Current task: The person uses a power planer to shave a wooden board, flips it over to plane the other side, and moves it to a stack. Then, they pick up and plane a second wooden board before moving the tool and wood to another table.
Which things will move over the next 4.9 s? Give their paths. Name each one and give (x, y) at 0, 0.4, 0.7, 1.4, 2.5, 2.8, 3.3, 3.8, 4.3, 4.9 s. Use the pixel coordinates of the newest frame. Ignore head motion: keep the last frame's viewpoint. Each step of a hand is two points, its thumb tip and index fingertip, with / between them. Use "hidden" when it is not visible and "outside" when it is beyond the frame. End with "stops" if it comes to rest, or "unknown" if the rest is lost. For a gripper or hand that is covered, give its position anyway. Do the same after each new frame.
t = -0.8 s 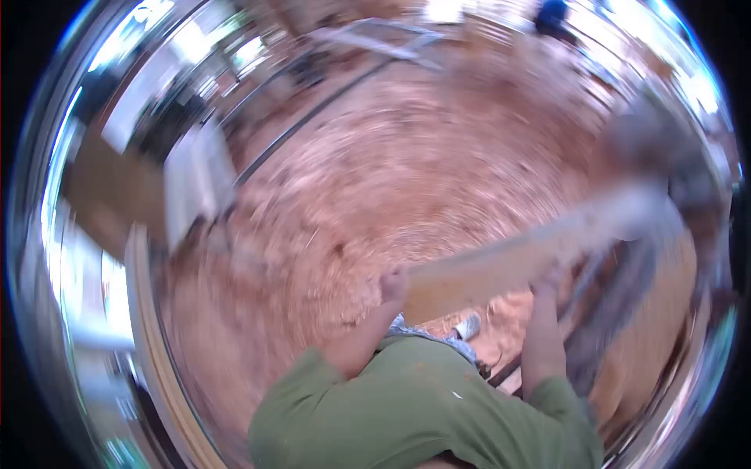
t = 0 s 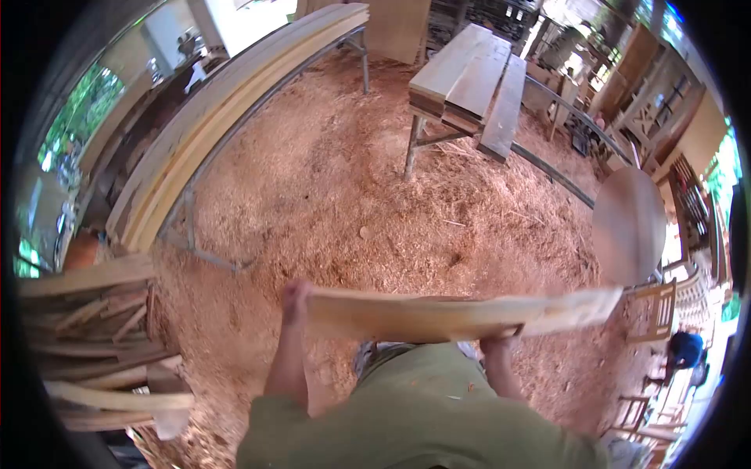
light wooden board: (452, 317) (438, 210) (436, 143) (475, 88) (479, 78) stops
left hand: (306, 284)/(308, 291) (282, 328)/(299, 318) (318, 292)/(323, 284) (423, 132)/(430, 138) (403, 304)/(397, 318) (435, 325)/(430, 334) (513, 407)/(515, 404) (532, 403)/(534, 392) (550, 433)/(546, 431) outside
right hand: (524, 322)/(503, 308) (472, 191)/(455, 194) (446, 147)/(440, 154) (471, 126)/(487, 118) (471, 114)/(469, 106) (442, 134)/(440, 123) (428, 284)/(428, 278) outside outside outside

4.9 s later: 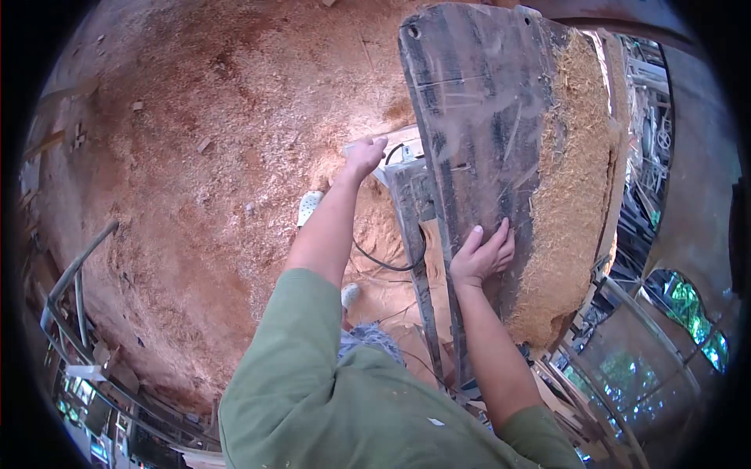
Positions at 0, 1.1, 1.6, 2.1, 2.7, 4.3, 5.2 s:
dark teal power planer: (501, 370) (501, 370) (499, 371) (463, 391) (401, 425) (454, 436) (455, 436)
black power cord: (381, 263) hidden (366, 226) (360, 193) hidden (402, 335) (406, 315)
left hand: (388, 141)/(378, 151) (369, 180)/(369, 184) (382, 375)/(369, 371) (403, 323)/(394, 327) (420, 372)/(413, 370) (435, 416)/(435, 417) (446, 389)/(443, 385)
right hand: (477, 228)/(508, 221) (479, 244)/(509, 234) (515, 386)/(512, 382) (466, 408)/(466, 405) (410, 439)/(406, 436) (459, 443)/(458, 443) (461, 442)/(460, 442)

